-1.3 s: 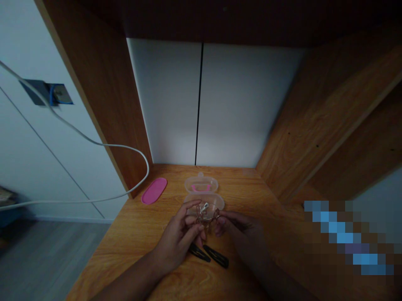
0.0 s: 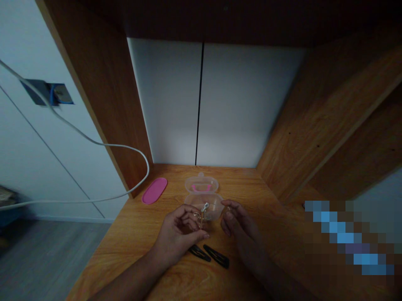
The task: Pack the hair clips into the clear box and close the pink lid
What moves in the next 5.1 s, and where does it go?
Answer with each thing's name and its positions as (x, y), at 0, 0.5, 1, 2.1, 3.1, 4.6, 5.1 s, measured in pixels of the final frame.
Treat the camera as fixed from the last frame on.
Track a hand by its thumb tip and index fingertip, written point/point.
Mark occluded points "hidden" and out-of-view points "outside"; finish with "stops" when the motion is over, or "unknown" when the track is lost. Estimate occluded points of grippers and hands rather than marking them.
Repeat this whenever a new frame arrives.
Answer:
silver metal hair clip: (200, 218) (203, 216) (202, 217) (193, 202) hidden hidden hidden
silver metal hair clip: (223, 211) (223, 215) (215, 224) (214, 206) hidden hidden hidden
black snap hair clip: (200, 253) (200, 253) (200, 253) (200, 253) (197, 252) (198, 223) (198, 210)
black snap hair clip: (217, 257) (217, 257) (217, 257) (217, 257) (214, 252) (228, 221) (219, 214)
left hand: (209, 234)/(199, 217) (210, 236)/(200, 213) (210, 238)/(201, 214) (189, 209)/(189, 197) (188, 257)/(194, 249) (203, 218)/(206, 225) (201, 216)/(206, 215)
right hand: (227, 211)/(221, 207) (228, 212)/(219, 208) (221, 219)/(220, 217) (219, 214)/(216, 206) (212, 253)/(209, 254) (216, 228)/(216, 224) (213, 226)/(212, 213)

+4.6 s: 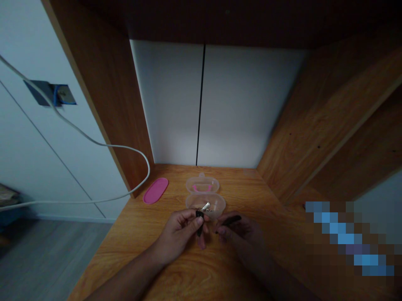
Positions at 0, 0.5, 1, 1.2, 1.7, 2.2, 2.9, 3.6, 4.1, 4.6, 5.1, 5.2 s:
black snap hair clip: (200, 222) (199, 210) (204, 216) (210, 223) (205, 217) (206, 216) (210, 221) (215, 226) (212, 220) (210, 204) (200, 208) (200, 208)
black snap hair clip: (230, 222) (220, 214) (224, 213) (223, 212) (222, 209) (221, 216) (214, 221) (217, 223) (214, 221) (212, 205) (203, 208) (203, 208)
left hand: (204, 218)/(207, 225) (203, 216)/(207, 215) (202, 218)/(212, 214) (202, 221)/(212, 214) (208, 228)/(204, 224) (208, 226)/(199, 227) (213, 236)/(208, 235) (213, 236)/(212, 233) (202, 220)/(203, 215) (176, 196)/(179, 192) (172, 228)/(172, 224) (174, 226)/(172, 224)
right hand: (218, 228)/(218, 224) (215, 226)/(213, 214) (226, 214)/(217, 216) (229, 213)/(217, 213) (223, 215)/(221, 209) (218, 225)/(220, 225) (211, 233)/(216, 225) (216, 225)/(216, 218) (220, 221)/(221, 223) (221, 207)/(218, 204) (228, 207)/(222, 202) (227, 208)/(222, 202)

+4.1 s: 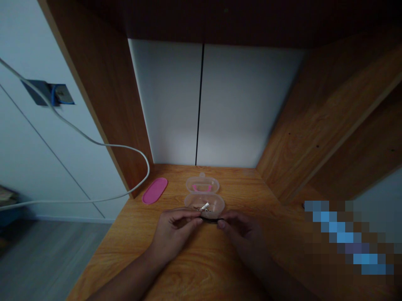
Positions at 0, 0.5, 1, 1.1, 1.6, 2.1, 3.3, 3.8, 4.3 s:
black snap hair clip: (210, 220) (208, 204) (199, 208) (199, 208) (199, 208) (199, 208) hidden hidden hidden
black snap hair clip: (213, 221) (211, 205) (202, 208) (202, 208) (202, 208) (202, 208) hidden hidden hidden
pink oval lid: (155, 191) (155, 191) (155, 191) (155, 191) (158, 186) (199, 197) (204, 203) stops
left hand: (201, 220)/(202, 215) (175, 195)/(178, 192) (171, 228)/(171, 225) (173, 226)/(171, 225) (159, 195)/(156, 190) (190, 212)/(201, 207) (194, 216)/(203, 209) (192, 217)/(202, 203) (195, 216)/(197, 194)
right hand: (219, 221)/(220, 223) (220, 207)/(217, 204) (227, 207)/(221, 202) (226, 208)/(221, 201) (222, 209)/(220, 201) (219, 211)/(223, 190) (217, 212)/(211, 204) (217, 214)/(211, 214) (217, 213)/(215, 218)

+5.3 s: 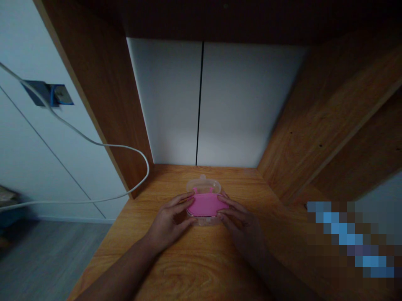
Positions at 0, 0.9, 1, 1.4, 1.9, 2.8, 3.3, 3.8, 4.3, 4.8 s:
left hand: (194, 219)/(198, 199) (195, 220)/(201, 206) (195, 220)/(201, 206) (185, 212)/(195, 199) (172, 234)/(169, 232) (170, 231)/(180, 225) (171, 228)/(178, 230) (170, 230)/(177, 230) (167, 231)/(172, 231) (168, 232)/(172, 230)
right hand: (220, 214)/(215, 213) (219, 221)/(212, 205) (220, 221)/(213, 204) (219, 222)/(211, 204) (222, 220)/(216, 201) stops

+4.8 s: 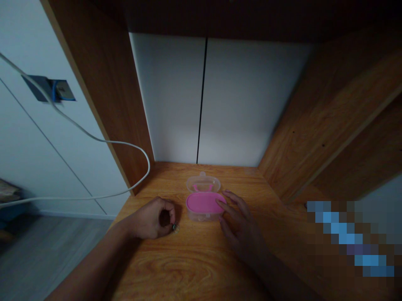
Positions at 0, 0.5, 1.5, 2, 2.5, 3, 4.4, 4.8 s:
small metal rings: (175, 227) (172, 231) (173, 231) (173, 235) (174, 235) (173, 235) (171, 248) (174, 252)
left hand: (169, 229)/(173, 227) (173, 225)/(178, 228) (175, 222)/(173, 227) (171, 241)/(172, 242) (170, 241)/(173, 239) (170, 241)/(173, 234) (170, 249)/(175, 247) (167, 250)/(176, 255)

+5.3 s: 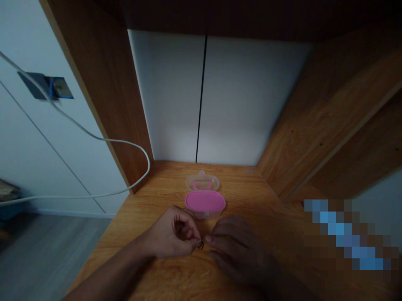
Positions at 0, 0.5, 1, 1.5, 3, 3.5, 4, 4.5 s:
small metal rings: (200, 244) (210, 237) (213, 241) (212, 239) (211, 240) (211, 244) (211, 244) (208, 235)
left hand: (197, 247)/(197, 247) (213, 238)/(209, 240) (213, 249)/(214, 237) (212, 246)/(212, 237) (211, 246)/(210, 236) (211, 249)/(216, 248) (213, 253)/(217, 244) (211, 245)/(210, 240)
right hand: (216, 250)/(207, 243) (217, 242)/(209, 240) (218, 244)/(215, 246) (218, 245)/(214, 244) (215, 243)/(207, 233) (214, 247)/(206, 235) (212, 240)/(215, 243) (211, 246)/(208, 230)

